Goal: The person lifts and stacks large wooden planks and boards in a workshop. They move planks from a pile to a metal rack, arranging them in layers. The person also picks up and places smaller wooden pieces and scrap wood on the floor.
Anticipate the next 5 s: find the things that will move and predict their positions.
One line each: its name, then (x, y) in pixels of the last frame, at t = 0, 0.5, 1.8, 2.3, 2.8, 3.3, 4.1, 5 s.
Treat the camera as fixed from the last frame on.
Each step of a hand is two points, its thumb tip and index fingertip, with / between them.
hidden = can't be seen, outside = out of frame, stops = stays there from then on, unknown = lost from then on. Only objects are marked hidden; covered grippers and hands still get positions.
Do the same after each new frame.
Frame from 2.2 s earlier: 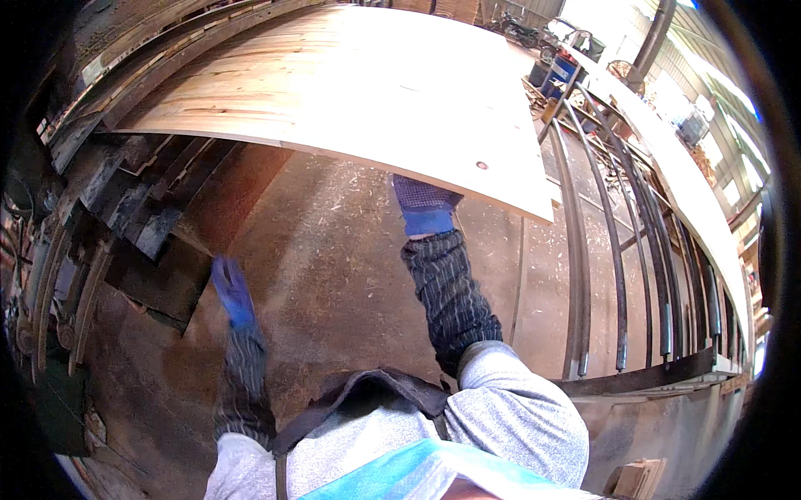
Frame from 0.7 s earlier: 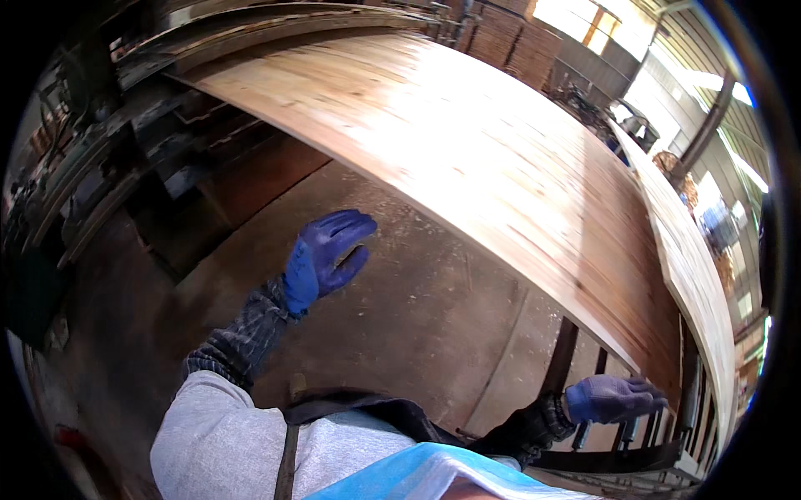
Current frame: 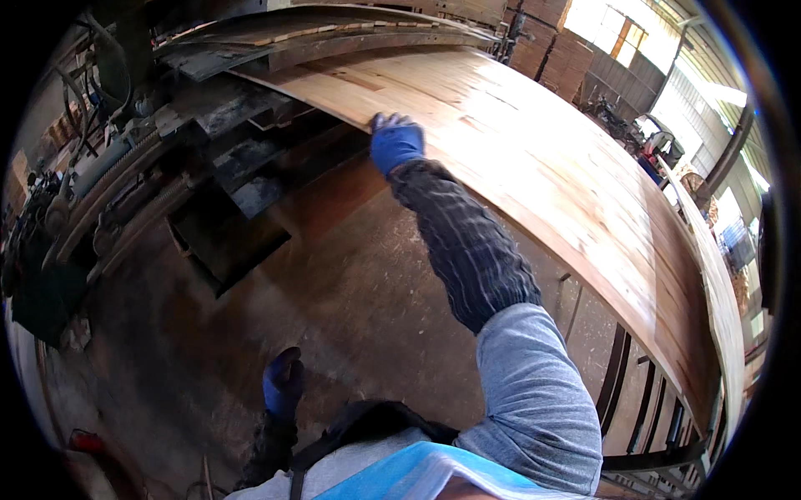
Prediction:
large glued wooden panel: (513, 156) (504, 167) (587, 251) (574, 206) (558, 227) (616, 251) (606, 253) (563, 217)
left hand: (297, 363)/(296, 354) (355, 232)/(339, 198) (512, 301)/(540, 262) (430, 209)/(448, 183) (421, 206)/(446, 184) (384, 189)/(410, 177) (404, 189)/(440, 176) (413, 178)/(442, 161)
right hand: (382, 132)/(384, 115) (530, 246)/(519, 215) (625, 364)/(630, 336) (636, 363)/(642, 345) (629, 365)/(637, 339) (645, 379)/(653, 358) (662, 385)/(666, 364) (671, 415)/(672, 407)

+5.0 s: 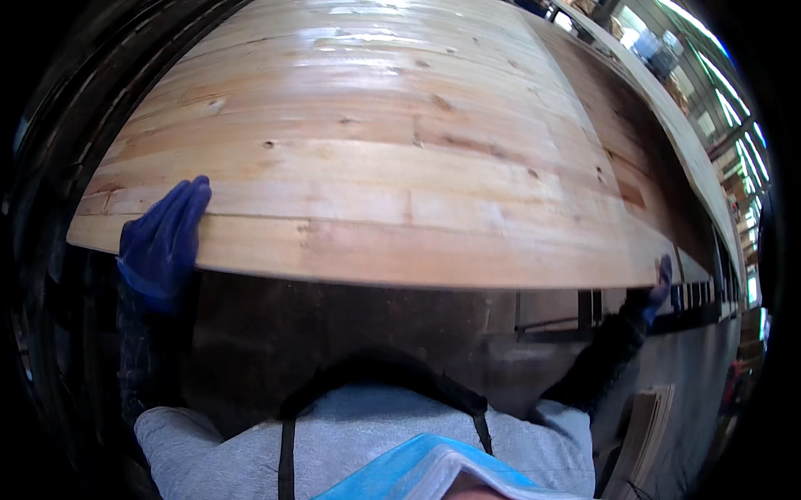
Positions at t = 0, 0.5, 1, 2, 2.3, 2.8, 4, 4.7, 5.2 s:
large glued wooden panel: (394, 125) (567, 189) (550, 246) (494, 185) (395, 172) (430, 122) (589, 102) (567, 97) (567, 97)
left hand: (185, 227)/(194, 190) (173, 258)/(171, 219) (162, 261)/(157, 214) (175, 218)/(190, 184) (249, 240)/(266, 202) (494, 344)/(504, 321) (363, 256)/(353, 216) (365, 297)/(341, 272) (278, 366)/(271, 367)
right hand: (659, 262)/(655, 251) (651, 261)/(647, 252) (666, 280)/(665, 270) (661, 275)/(656, 265) (688, 304)/(687, 296) (514, 307)/(528, 243) (547, 155)/(551, 119) (480, 193)/(511, 159) (378, 264)/(402, 228)

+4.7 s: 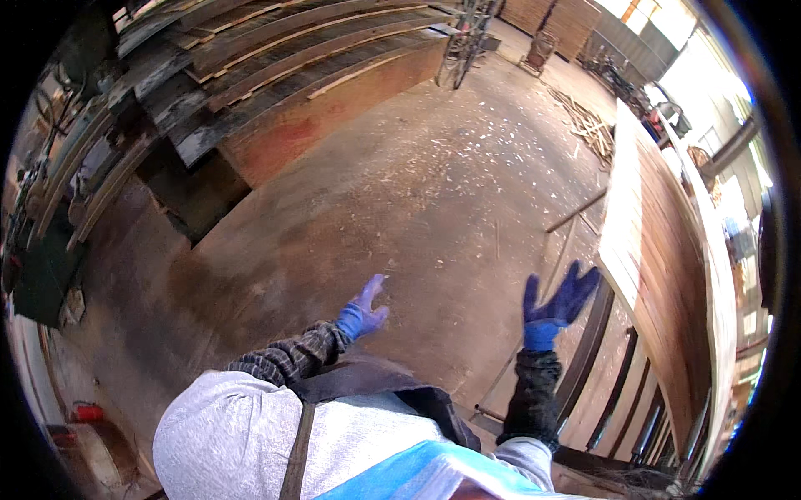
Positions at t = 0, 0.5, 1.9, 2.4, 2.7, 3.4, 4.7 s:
large glued wooden panel: hidden hidden (293, 53) (293, 53) (293, 53) (404, 114) (309, 73)
left hand: (384, 310)/(375, 277) (267, 322)/(260, 318) (261, 325)/(255, 324) (230, 316)/(234, 319) (235, 318)/(229, 313) (313, 163)/(310, 126) (173, 131)/(188, 127)
right hand: (537, 276)/(579, 261) (411, 289)/(450, 270) (409, 328)/(416, 332) (388, 293)/(393, 294) (375, 260)/(376, 259) (401, 207)/(386, 194) (499, 354)/(508, 318)

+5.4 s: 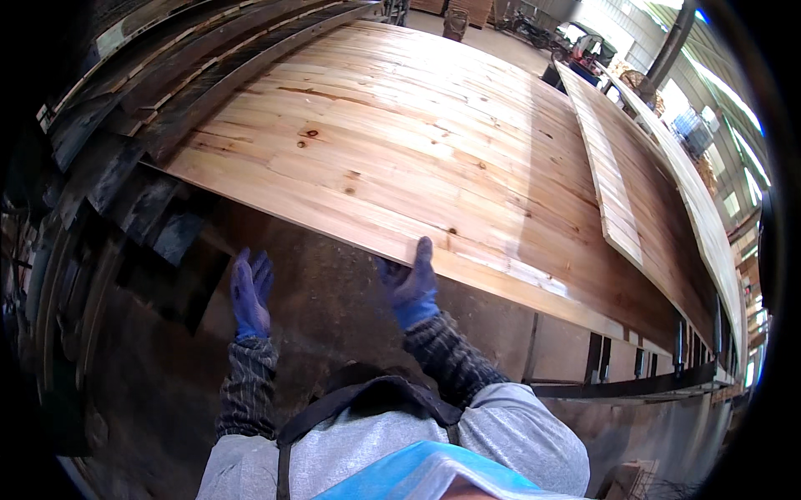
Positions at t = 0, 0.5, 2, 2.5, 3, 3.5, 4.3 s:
large glued wooden panel: (400, 162) (449, 167) (514, 223) (583, 257) (622, 298) (608, 279) (601, 258)
left hand: (243, 262)/(250, 248) (221, 194)/(235, 187) (359, 227)/(335, 192) (538, 302)/(535, 301) (595, 331)/(592, 329) (543, 312)/(547, 282) (293, 359)/(273, 344)
right hand: (426, 241)/(405, 234) (524, 297)/(526, 285) (591, 329)/(581, 318) (573, 318)/(561, 305) (607, 338)/(597, 325) (593, 291)/(581, 279) (398, 234)/(402, 220)

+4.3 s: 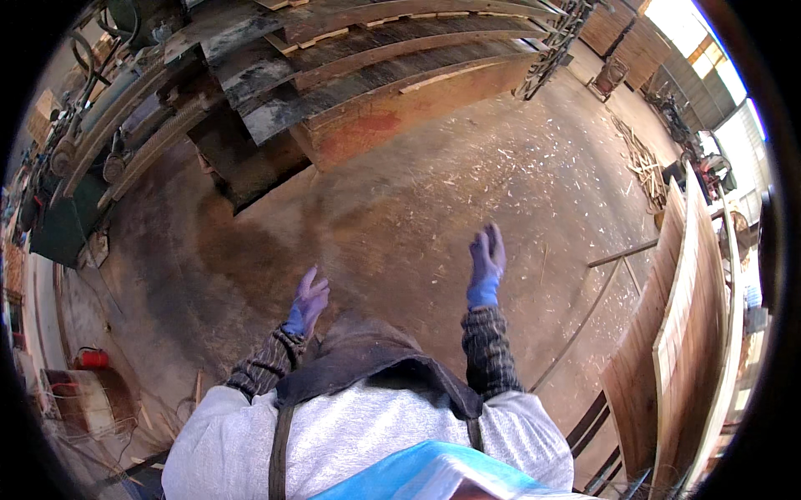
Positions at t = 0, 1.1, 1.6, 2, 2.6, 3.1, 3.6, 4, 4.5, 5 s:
left hand: (325, 293)/(314, 270) (293, 301)/(281, 298) (272, 291)/(262, 289) (261, 305)/(251, 297) (294, 272)/(294, 259) (336, 291)/(333, 276) (384, 319)/(379, 301) (390, 330)/(382, 309) (369, 323)/(361, 300) (359, 325)/(352, 305)
right hand: (486, 237)/(494, 226) (343, 34)/(350, 26) (350, 35)/(354, 32) (399, 99)/(411, 87) (470, 293)/(476, 296) (477, 303)/(484, 300) (498, 343)/(502, 340) (500, 349)/(503, 345) (484, 334)/(487, 329) (472, 328)/(474, 323)

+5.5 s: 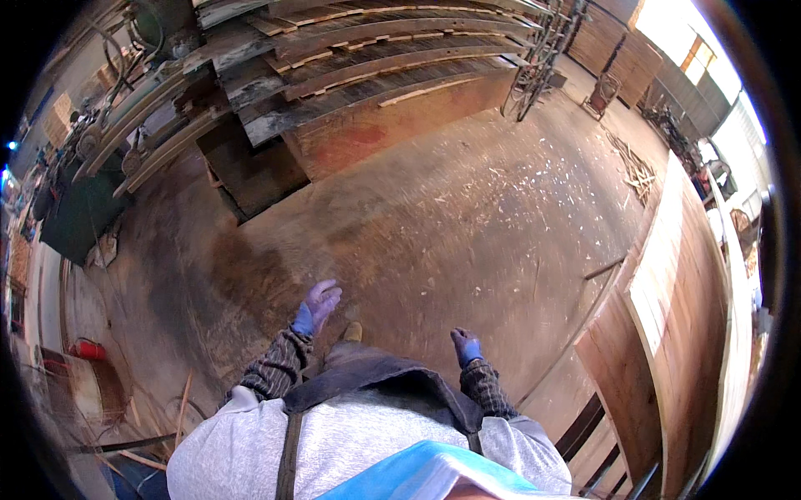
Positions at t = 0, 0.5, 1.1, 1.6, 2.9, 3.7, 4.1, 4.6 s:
large glued wooden panel: hidden hidden (419, 88) (419, 88) (495, 178) (450, 178) (421, 160) (423, 128)
left hand: (336, 298)/(333, 282) (338, 294)/(335, 279) (338, 295)/(336, 281) (336, 297)/(334, 283) (319, 291)/(315, 279) (311, 241)/(318, 233) (297, 219)/(305, 216) (270, 220)/(275, 214)
right hand: (452, 332)/(454, 330) (450, 333)/(452, 329) (449, 338)/(449, 336) (448, 333)/(446, 334) (446, 249)/(444, 238) (490, 289)/(488, 274) (527, 339)/(527, 322) (337, 228)/(338, 216)

